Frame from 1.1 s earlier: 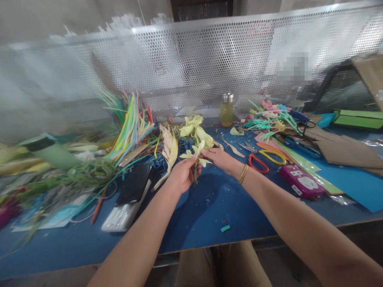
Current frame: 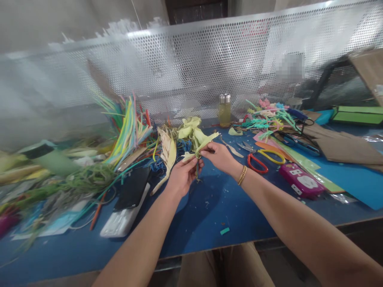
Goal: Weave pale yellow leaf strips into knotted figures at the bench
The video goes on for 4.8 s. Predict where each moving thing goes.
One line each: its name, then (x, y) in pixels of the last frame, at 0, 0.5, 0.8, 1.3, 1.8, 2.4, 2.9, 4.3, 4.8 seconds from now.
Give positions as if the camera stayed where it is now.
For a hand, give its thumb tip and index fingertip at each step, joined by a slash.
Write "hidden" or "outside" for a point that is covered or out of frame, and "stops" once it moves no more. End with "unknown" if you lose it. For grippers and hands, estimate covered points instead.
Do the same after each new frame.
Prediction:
pale yellow knotted leaf strip: (197, 152) (196, 158) (196, 153) (198, 154) (196, 153) (191, 154) stops
left hand: (201, 160)/(199, 157) (199, 160)/(197, 160) (200, 158)/(198, 156) (198, 157)/(195, 157) (198, 157)/(194, 152) (189, 154)/(186, 154) (195, 158)/(188, 153) (190, 155)/(185, 152) (190, 154)/(185, 151)
right hand: (201, 153)/(201, 154) (197, 157)/(196, 155) (197, 157)/(197, 151) (201, 151)/(198, 152) (201, 150)/(200, 147) (195, 159)/(194, 155) (200, 150)/(200, 149) (193, 159)/(193, 157) (195, 160)/(193, 157)

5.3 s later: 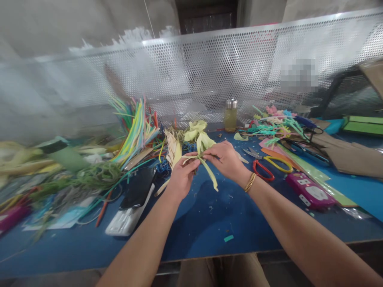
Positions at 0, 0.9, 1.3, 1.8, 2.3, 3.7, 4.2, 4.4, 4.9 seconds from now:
pale yellow knotted leaf strip: (200, 157) (197, 163) (202, 159) (204, 162) (204, 162) (207, 168) (207, 169) (206, 164) (205, 159)
left hand: (201, 161)/(197, 157) (200, 164)/(196, 166) (204, 165)/(199, 159) (207, 165)/(204, 165) (205, 165)/(201, 166) (208, 166)/(206, 166) (207, 168)/(205, 167) (205, 163)/(203, 163) (200, 158)/(201, 160)

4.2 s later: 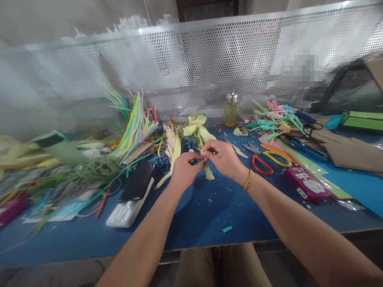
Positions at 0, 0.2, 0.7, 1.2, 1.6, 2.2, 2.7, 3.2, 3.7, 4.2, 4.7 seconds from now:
pale yellow knotted leaf strip: (206, 163) (205, 158) (205, 153) (204, 151) (206, 153) (207, 150) (200, 154) (195, 150) (192, 149) (194, 151) (196, 149)
left hand: (207, 162)/(204, 161) (204, 157)/(202, 157) (200, 151)/(201, 154) (205, 159)/(204, 159) (202, 155)/(203, 151) (200, 155)/(200, 150) (206, 156)/(202, 154) (198, 150)/(201, 150) (196, 149)/(196, 147) (198, 151)/(200, 151) (204, 154)/(204, 149)
right hand: (204, 153)/(204, 156) (205, 149)/(205, 147) (206, 153)/(200, 151) (203, 153)/(205, 156) (206, 150)/(203, 148) (207, 148)/(206, 146) (204, 153)/(204, 150) (203, 152)/(200, 149) (202, 157)/(196, 159) (201, 149)/(203, 151) (200, 150)/(207, 149)

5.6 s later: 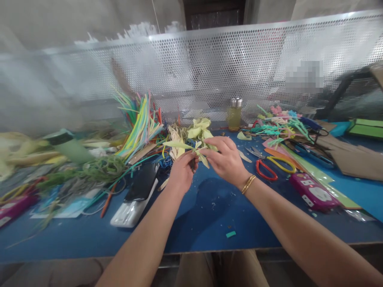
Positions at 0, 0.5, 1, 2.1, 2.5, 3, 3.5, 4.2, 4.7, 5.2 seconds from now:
pale yellow knotted leaf strip: (196, 151) (200, 152) (203, 152) (200, 151) (201, 156) (204, 156) (204, 155) (209, 151) stops
left hand: (198, 153)/(195, 153) (204, 157)/(203, 155) (211, 161)/(208, 154) (203, 157)/(199, 153) (204, 160)/(202, 158) (204, 160)/(204, 153) (203, 159)/(196, 152) (207, 157)/(203, 152) (206, 156)/(205, 149) (206, 156)/(206, 153)
right hand: (209, 157)/(200, 153) (203, 157)/(207, 160) (206, 152)/(212, 159) (205, 158)/(205, 162) (203, 158)/(205, 160) (204, 155)/(208, 158) (203, 155)/(206, 158) (210, 148)/(215, 156) (210, 148)/(211, 152) (207, 150)/(208, 154)

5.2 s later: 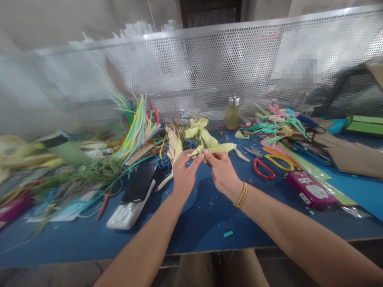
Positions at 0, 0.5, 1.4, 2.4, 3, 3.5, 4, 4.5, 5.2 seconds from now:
pale yellow knotted leaf strip: (203, 149) (197, 150) (203, 156) (206, 154) (199, 152) (198, 153) (209, 159) (205, 158) (206, 156)
scissors with red and yellow handles: (263, 160) (263, 160) (263, 160) (263, 160) (262, 160) (257, 162) (244, 171) (244, 161) (244, 159)
left hand: (202, 156)/(202, 153) (196, 152)/(194, 155) (209, 163)/(206, 163) (203, 160)/(200, 165) (198, 156)/(197, 163) (198, 157)/(195, 163) (208, 164)/(204, 171) (207, 161)/(204, 167) (207, 160)/(205, 163)
right hand: (203, 150)/(204, 153) (208, 147)/(207, 148) (205, 149)/(211, 149) (207, 145)/(213, 146) (264, 168)/(266, 161) (254, 171)/(247, 154) (235, 180)/(233, 164) (237, 170)/(239, 163) (232, 161)/(235, 155)

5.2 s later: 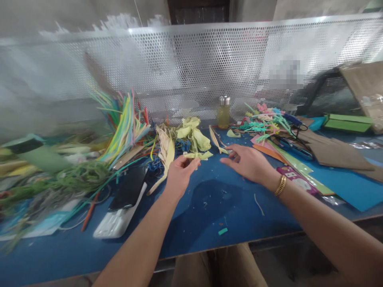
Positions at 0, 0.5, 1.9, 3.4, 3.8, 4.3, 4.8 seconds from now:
pale yellow knotted leaf strip: (199, 156) (198, 157) (197, 159) (200, 164) (199, 165) (199, 162) (200, 161)
scissors with red and yellow handles: (235, 158) (244, 162) stops
right hand: (224, 160)/(227, 154) (204, 159)/(202, 156) (201, 161)/(202, 157) (203, 164)/(201, 160) (201, 166)/(195, 166) (199, 164)/(201, 168) (202, 164)/(205, 167)

